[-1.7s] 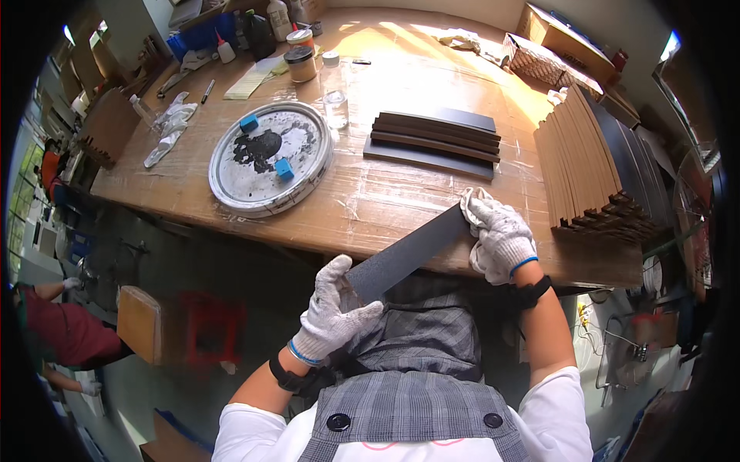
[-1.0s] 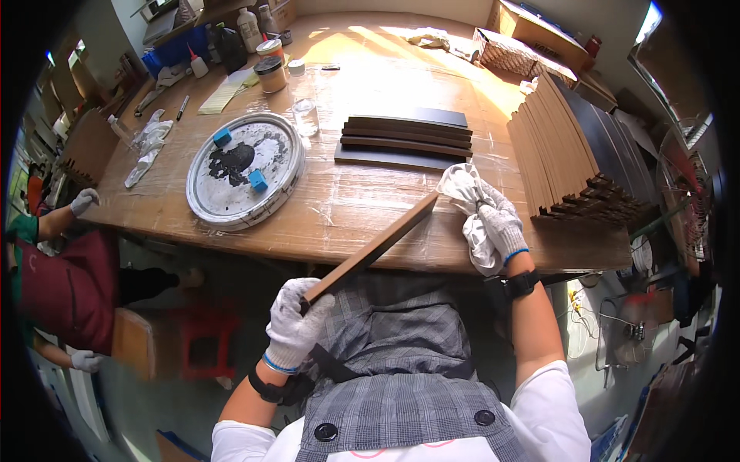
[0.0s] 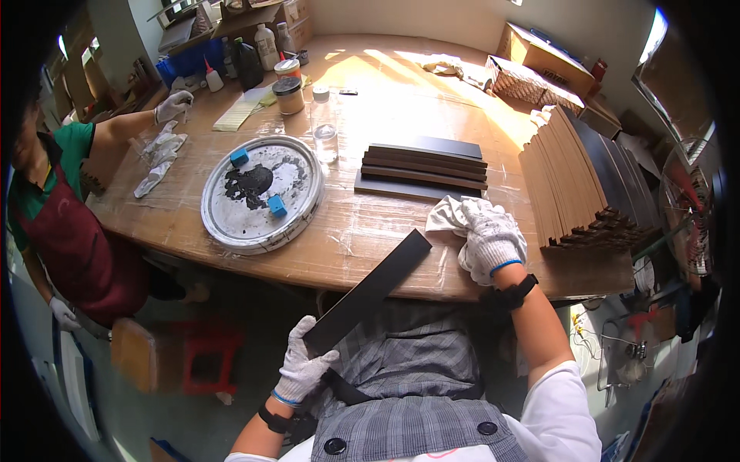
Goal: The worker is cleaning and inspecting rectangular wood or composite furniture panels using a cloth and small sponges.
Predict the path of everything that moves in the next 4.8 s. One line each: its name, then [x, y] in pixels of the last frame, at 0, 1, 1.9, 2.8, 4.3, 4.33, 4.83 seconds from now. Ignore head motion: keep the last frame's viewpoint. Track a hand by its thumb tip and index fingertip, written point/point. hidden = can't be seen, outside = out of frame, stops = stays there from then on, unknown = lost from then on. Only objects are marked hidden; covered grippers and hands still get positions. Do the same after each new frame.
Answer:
dark rectangular wood panel: [368, 293] [303, 310] [294, 308] [295, 309] [295, 313] stops
white cleaning cloth: [465, 229] [488, 229] stops
small blue sponge: [276, 206] [276, 206] [278, 182] [252, 186] [301, 212] [304, 216] [326, 234]
left hand: [340, 358]/[310, 321] [293, 335]/[294, 306] [283, 320]/[285, 302] [286, 322]/[287, 304] [278, 328]/[283, 309] stops
right hand: [473, 234]/[467, 208] [338, 279]/[330, 291] [290, 189]/[294, 170] [269, 179]/[249, 175] [329, 198]/[312, 211] [333, 203]/[315, 216] [352, 238]/[333, 216]

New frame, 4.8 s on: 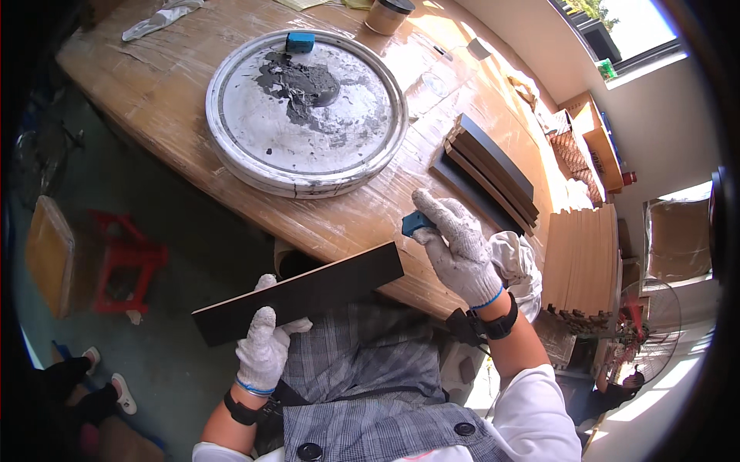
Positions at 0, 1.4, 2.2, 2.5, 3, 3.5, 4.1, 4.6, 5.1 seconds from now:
dark rectangular wood panel: [301, 293] [300, 299] [275, 315] [277, 368] [280, 381] [308, 393] stops
small blue sponge: [414, 224] [405, 234] [487, 283] [485, 305] [463, 377] [451, 372] [462, 401] stops
left hand: [266, 310]/[273, 278] [269, 317]/[271, 281] [265, 324]/[248, 279] [283, 362]/[295, 320] [317, 380]/[359, 347] [341, 395]/[381, 366] [357, 395]/[385, 365] [361, 396]/[385, 367] [364, 399]/[387, 370]
right hand: [423, 233]/[417, 197] [420, 246]/[398, 209] [501, 282]/[504, 255] [488, 306]/[495, 274] [453, 366]/[466, 337] [458, 354]/[434, 333] [446, 386]/[461, 363] stops

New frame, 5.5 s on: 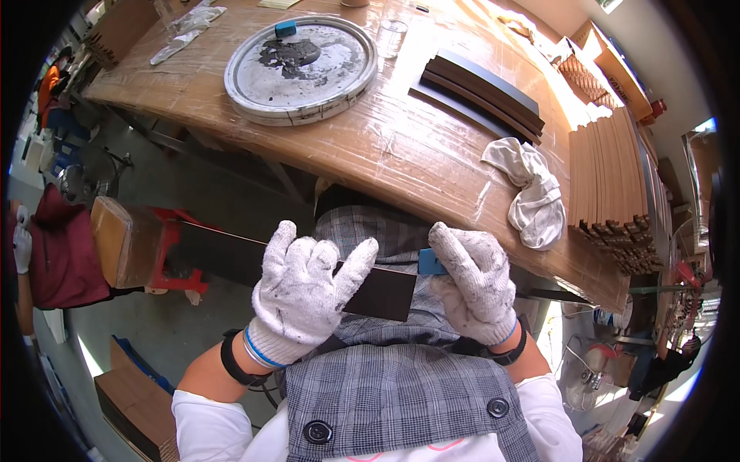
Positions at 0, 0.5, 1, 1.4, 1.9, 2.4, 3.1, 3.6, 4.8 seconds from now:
dark rectangular wood panel: [297, 271] [295, 271] [282, 258] [294, 264] [247, 247] [306, 211] [645, 166] [636, 158] [636, 158]
dark rectangular wood panel: [489, 84] [489, 84] [489, 84] [489, 84] [489, 84] [489, 84] [489, 84] [489, 84] [454, 195]
white cleaning cloth: [531, 191] [531, 191] [531, 191] [531, 191] [531, 191] [531, 191] [531, 191] [531, 191] [564, 185]
small blue sponge: [431, 262] [427, 267] [439, 257] [400, 166] [328, 77] stops
left hand: [355, 291]/[366, 247] [353, 288]/[367, 247] [346, 273]/[377, 237] [321, 275]/[334, 231] [248, 236]/[235, 196] [342, 250]/[370, 242] [394, 252]/[424, 230] [411, 182]/[399, 116] [430, 239]/[412, 169]
right hand: [432, 283]/[434, 232] [432, 287]/[430, 239] [450, 269]/[444, 228] [407, 185]/[402, 153] [324, 115]/[325, 74] [372, 269]/[340, 286] [639, 185]/[650, 182] [552, 189]/[577, 153] [563, 204]/[580, 161]

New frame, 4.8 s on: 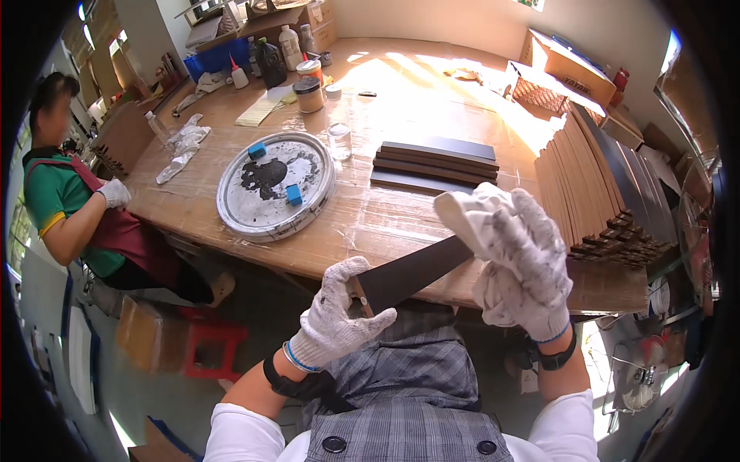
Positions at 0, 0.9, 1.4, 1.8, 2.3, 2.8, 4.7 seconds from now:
dark rectangular wood panel: [414, 273] [408, 298] [377, 281] [380, 288] [364, 311] [363, 308] [475, 218]
white cleaning cloth: [486, 243] [480, 262] [488, 256] [480, 256] [443, 255] [471, 232] [484, 249]
left hand: [389, 316]/[361, 264] [364, 362]/[333, 313] [312, 303]/[315, 305] [350, 340]/[316, 294] [331, 372]/[301, 340] [328, 369]/[298, 338] [417, 364]/[424, 325]
right hand: [505, 254]/[497, 214] [479, 265]/[468, 232] [492, 248]/[487, 221] [489, 248]/[476, 215] [454, 269]/[437, 237] [466, 243]/[469, 204] [445, 310]/[483, 265]

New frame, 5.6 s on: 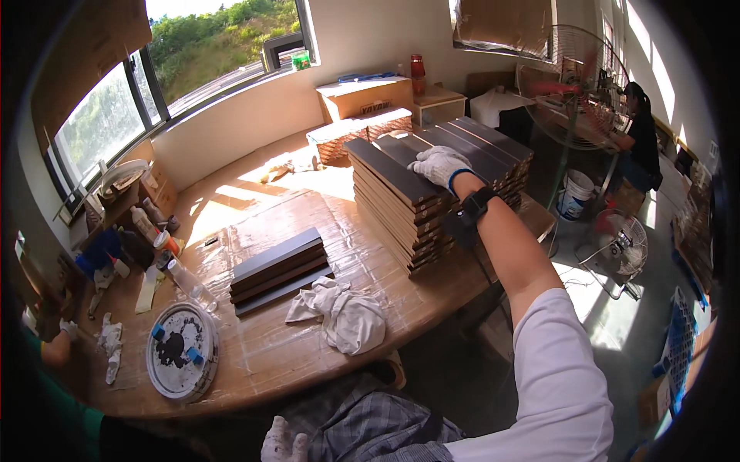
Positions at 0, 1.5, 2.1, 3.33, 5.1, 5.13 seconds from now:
dark rectangular wood panel: [277, 254] [277, 254] [274, 272] [277, 400] [285, 409] [285, 411]
white cleaning cloth: [342, 315] [342, 315] [342, 315] [260, 420] [330, 316] [327, 314]
left hand: [302, 436]/[281, 418] [289, 431]/[271, 419] [290, 433]/[268, 420] [296, 447]/[246, 426] outside/[260, 449] outside/[260, 449]
right hand: [413, 168]/[423, 161] [286, 271]/[290, 251] [286, 276]/[285, 255] [304, 438]/[266, 441] [326, 324]/[306, 303] [326, 320]/[305, 296]

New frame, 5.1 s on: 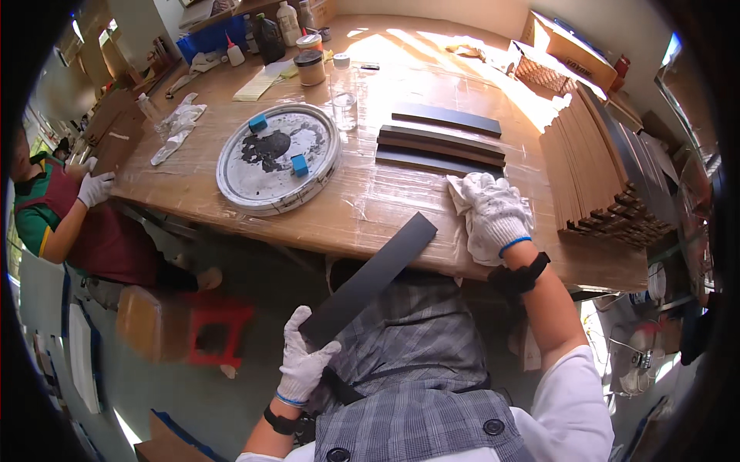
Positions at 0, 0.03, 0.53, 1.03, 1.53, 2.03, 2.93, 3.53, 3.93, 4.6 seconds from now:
dark rectangular wood panel: [370, 280] [369, 281] [392, 292] [380, 277] [336, 271] [340, 272] [342, 275] [335, 270] stops
small blue sponge: [299, 165] [299, 165] [299, 165] [299, 165] [299, 165] [310, 165] [381, 196] [287, 138] [278, 139] [274, 142]
left hand: [343, 348]/[306, 309] [342, 348]/[306, 309] [320, 352]/[336, 341] [351, 336]/[323, 290] [327, 319]/[298, 281] [330, 321]/[305, 282] [324, 324]/[303, 279] [329, 320]/[308, 281] stops
right hand: [473, 219]/[466, 186] [477, 215]/[471, 178] [406, 286]/[389, 290] [376, 286]/[364, 274] [319, 184]/[335, 166] [314, 166]/[317, 167] [398, 191]/[377, 191] [296, 143]/[286, 125] [285, 143]/[275, 129] [282, 146]/[270, 133]

